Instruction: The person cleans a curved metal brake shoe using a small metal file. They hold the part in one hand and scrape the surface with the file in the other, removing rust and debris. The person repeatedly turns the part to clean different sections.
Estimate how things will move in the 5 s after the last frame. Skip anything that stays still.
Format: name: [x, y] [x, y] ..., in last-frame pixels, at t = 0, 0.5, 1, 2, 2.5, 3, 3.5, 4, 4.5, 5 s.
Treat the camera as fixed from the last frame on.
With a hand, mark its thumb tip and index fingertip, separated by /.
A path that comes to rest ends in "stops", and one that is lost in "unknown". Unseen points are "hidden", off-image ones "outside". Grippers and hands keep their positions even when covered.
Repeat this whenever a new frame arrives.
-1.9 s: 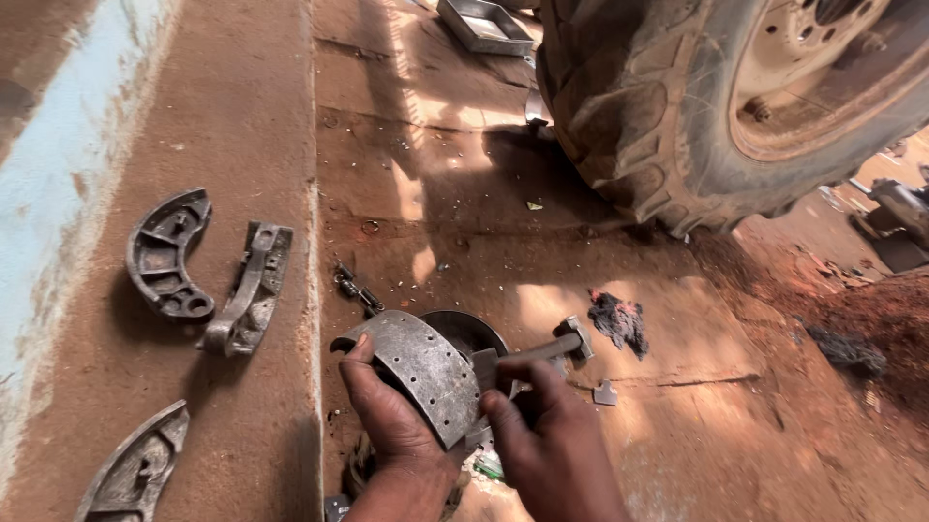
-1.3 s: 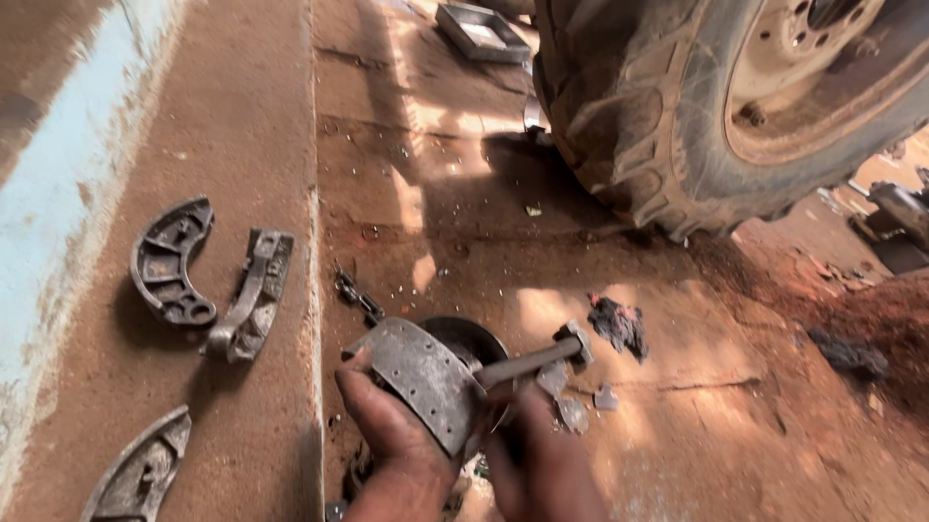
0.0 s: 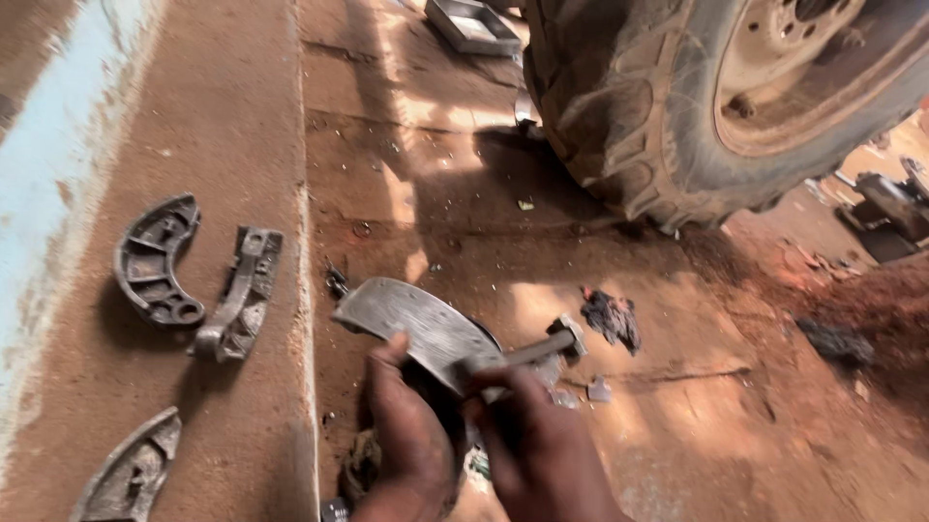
curved metal brake shoe: [433, 334] [462, 356] [466, 368] [505, 407] [512, 392] [477, 400] [472, 389] [468, 378] [492, 397] [483, 396]
small flat metal file: [464, 377] [480, 370] [520, 400] [538, 351] [546, 330] [535, 344] [498, 391] [501, 384] stops
left hand: [393, 335]/[441, 328] [414, 320]/[424, 321] [420, 309]/[435, 320] [470, 331]/[542, 346] [476, 347]/[526, 351] [457, 330]/[463, 337] [427, 322]/[431, 324] [413, 334]/[467, 335] [469, 334]/[492, 336] [490, 341]/[501, 386]
right hand: [479, 418]/[479, 395] [493, 402]/[492, 375] [517, 406]/[521, 379] [518, 375]/[521, 349] [552, 350]/[558, 352] [556, 374]/[549, 365] [513, 422]/[494, 397] [488, 432]/[483, 398] [539, 406]/[511, 393] [534, 404]/[513, 390]

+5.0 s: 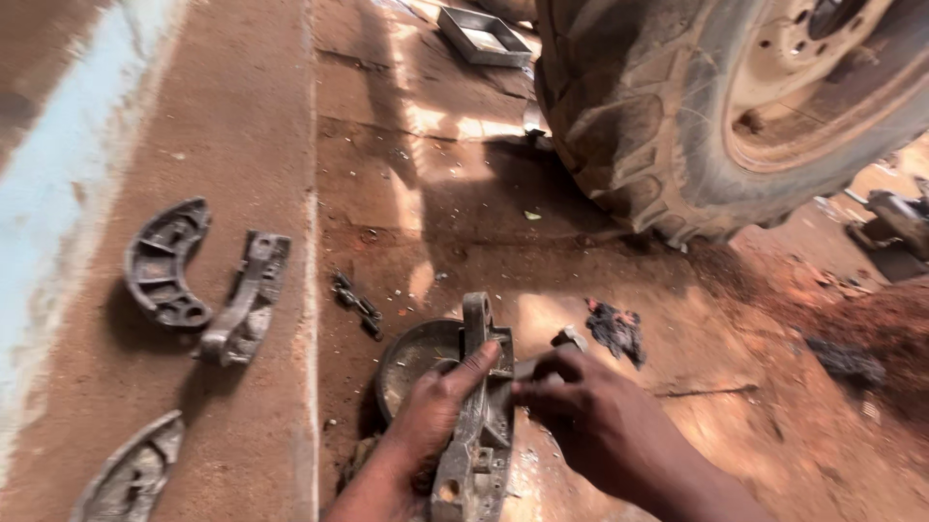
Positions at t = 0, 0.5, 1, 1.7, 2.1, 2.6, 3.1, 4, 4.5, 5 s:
small flat metal file: [502, 390] [502, 426] [505, 391] [508, 387] [536, 358] [522, 376] [517, 375] [520, 368] [524, 379] [525, 360]
left hand: [490, 350]/[499, 396] [477, 351]/[500, 375] [482, 358]/[502, 380] [486, 355]/[505, 381] [500, 363]/[513, 387] [493, 361]/[519, 379] [488, 358]/[510, 378] [484, 360]/[508, 373] [493, 363]/[503, 388] [490, 359]/[503, 387]
right hand: [532, 416]/[512, 401] [524, 442]/[505, 429] [543, 409]/[510, 399] [550, 411]/[514, 387] [558, 380]/[543, 360] [538, 397]/[525, 379] [546, 397]/[525, 375] [554, 384]/[541, 370] [551, 409]/[532, 392] [557, 379]/[549, 363]

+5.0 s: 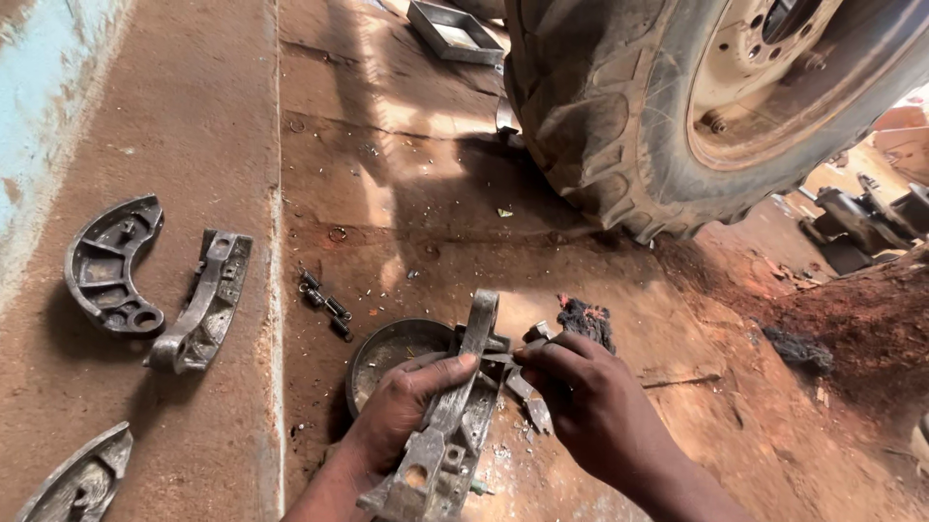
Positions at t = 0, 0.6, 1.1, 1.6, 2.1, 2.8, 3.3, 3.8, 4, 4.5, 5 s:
small flat metal file: [501, 358] [520, 341] [502, 376] [503, 368] [533, 358] [505, 370] [502, 364] [506, 364] [513, 365] [477, 426] [486, 414]
left hand: [465, 357]/[479, 385] [465, 354]/[482, 382] [473, 365]/[481, 392] [469, 366]/[485, 363] [473, 366]/[492, 357] [472, 370]/[489, 357] [466, 365]/[487, 346] [469, 360]/[487, 368] [457, 349]/[479, 360] [451, 348]/[476, 363] [458, 348]/[483, 345]
right hand: [533, 376]/[526, 360] [546, 360]/[542, 356] [533, 393]/[523, 387] [530, 385]/[523, 388] [562, 377]/[551, 366] [531, 380]/[517, 376] [527, 382]/[522, 371] [536, 387]/[524, 376] [540, 381]/[540, 379] [507, 438]/[489, 430] [514, 431]/[494, 419]

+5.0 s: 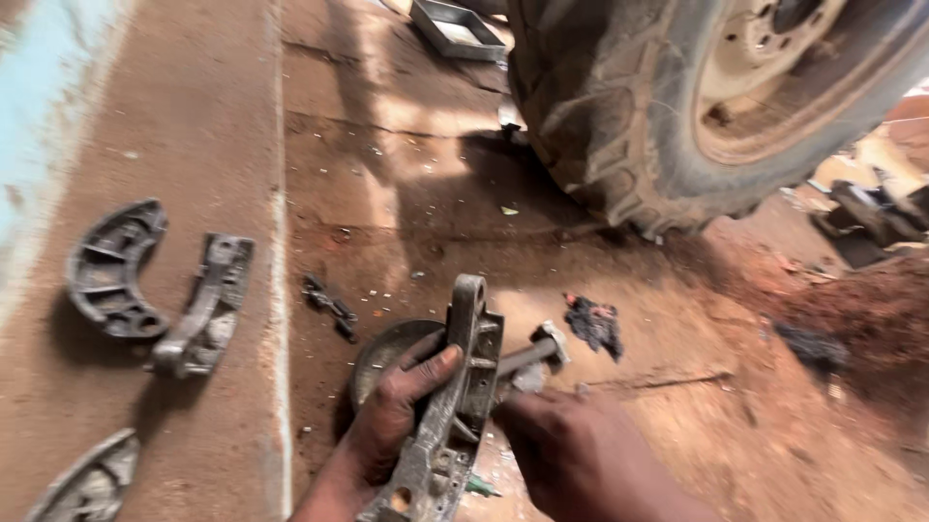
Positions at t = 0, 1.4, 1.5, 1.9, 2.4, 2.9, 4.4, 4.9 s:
curved metal brake shoe: [454, 406] [457, 414] [456, 413] [448, 400] [455, 399] [448, 406] [444, 396] [437, 382]
small flat metal file: [485, 415] [474, 437] [473, 439] [454, 433] [457, 437] [460, 456] [462, 473] [465, 470]
left hand: [455, 347]/[481, 344] [443, 347]/[489, 379] [448, 349]/[491, 374] [424, 332]/[463, 390] [438, 329]/[483, 375] [433, 334]/[477, 363] [407, 349]/[453, 315] [428, 336]/[431, 324]
right hand: [514, 431]/[493, 420] [516, 420]/[501, 429] [502, 438]/[488, 446] [475, 445]/[472, 456] [488, 459]/[492, 457] [472, 464]/[468, 468] [443, 471]/[457, 469] [485, 477]/[497, 470]

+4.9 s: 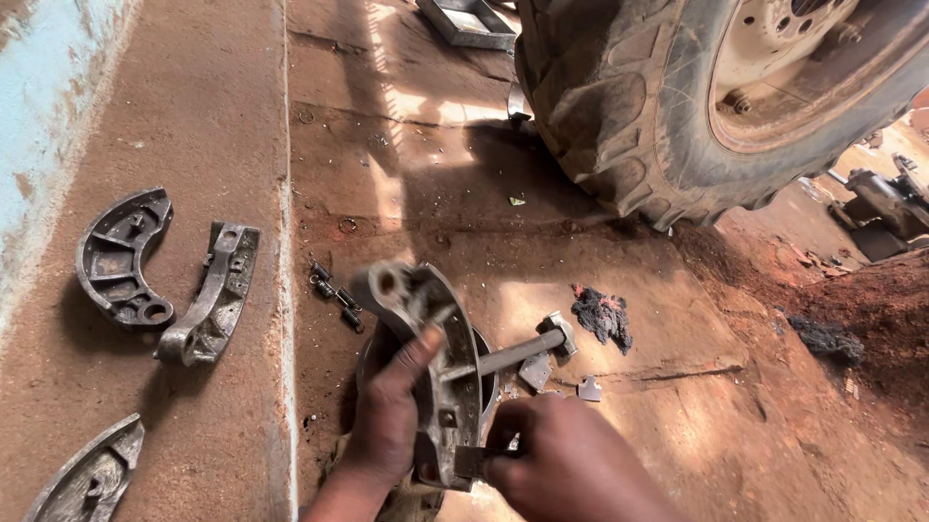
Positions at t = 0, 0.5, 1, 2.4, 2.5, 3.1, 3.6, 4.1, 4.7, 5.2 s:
small flat metal file: [470, 463] [461, 459] [473, 461] [487, 399] [481, 427] [459, 451] [468, 479] [473, 470] [478, 418] [467, 426]
left hand: [434, 328]/[438, 316] [424, 331]/[413, 297] [411, 346]/[421, 326] [434, 336]/[438, 312] [451, 337]/[448, 314] [446, 313]/[450, 305] [459, 322]/[459, 323] [458, 324]/[460, 327] [464, 322]/[448, 310] [454, 327]/[460, 340]
right hand: [490, 470]/[502, 463] [460, 466]/[465, 460] [490, 461]/[494, 458] [512, 413]/[504, 399] [497, 438]/[483, 427] [507, 459]/[478, 455] [506, 497]/[506, 490] [508, 486]/[508, 484] [504, 436]/[490, 424] [492, 445]/[478, 432]

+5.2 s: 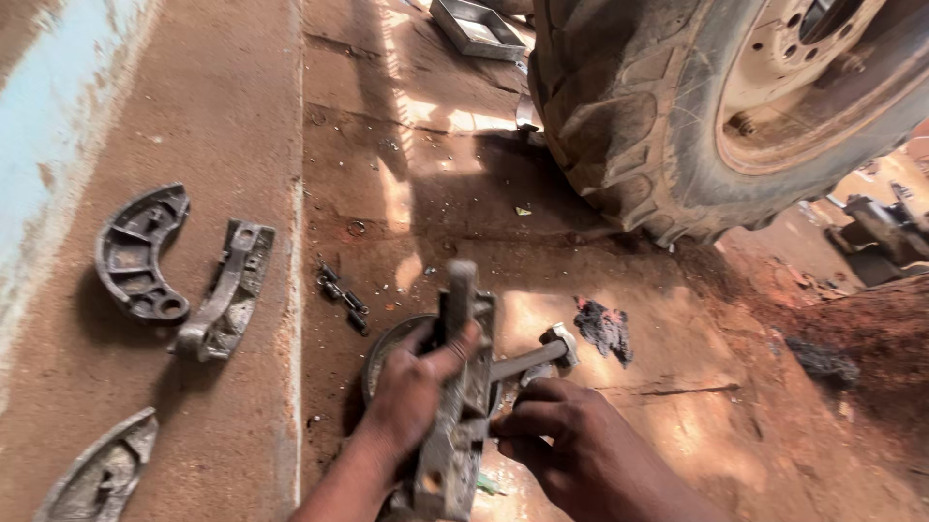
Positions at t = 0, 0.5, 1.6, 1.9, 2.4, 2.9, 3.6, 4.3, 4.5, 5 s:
curved metal brake shoe: [460, 394] [455, 389] [477, 361] [482, 346] [488, 340] [463, 364] [476, 384] [465, 363] stops
small flat metal file: [478, 429] [515, 418] [520, 400] [505, 380] [510, 366] [469, 382] [455, 389] [441, 397] [459, 390] [466, 381]
left hand: [468, 331]/[469, 344] [463, 321]/[477, 345] [465, 334]/[462, 326] [387, 332]/[470, 328] [499, 390]/[489, 364] [439, 330]/[461, 362] [376, 329]/[425, 309] [392, 331]/[419, 367] [408, 330]/[428, 355] [411, 330]/[433, 366]
right hand: [503, 449]/[489, 436] [556, 418]/[546, 422] [514, 407]/[515, 418] [502, 400]/[504, 394] [510, 380]/[502, 386] [485, 424]/[480, 392] [464, 468]/[438, 427] [466, 434]/[455, 404] [501, 426]/[469, 394] [521, 415]/[493, 392]

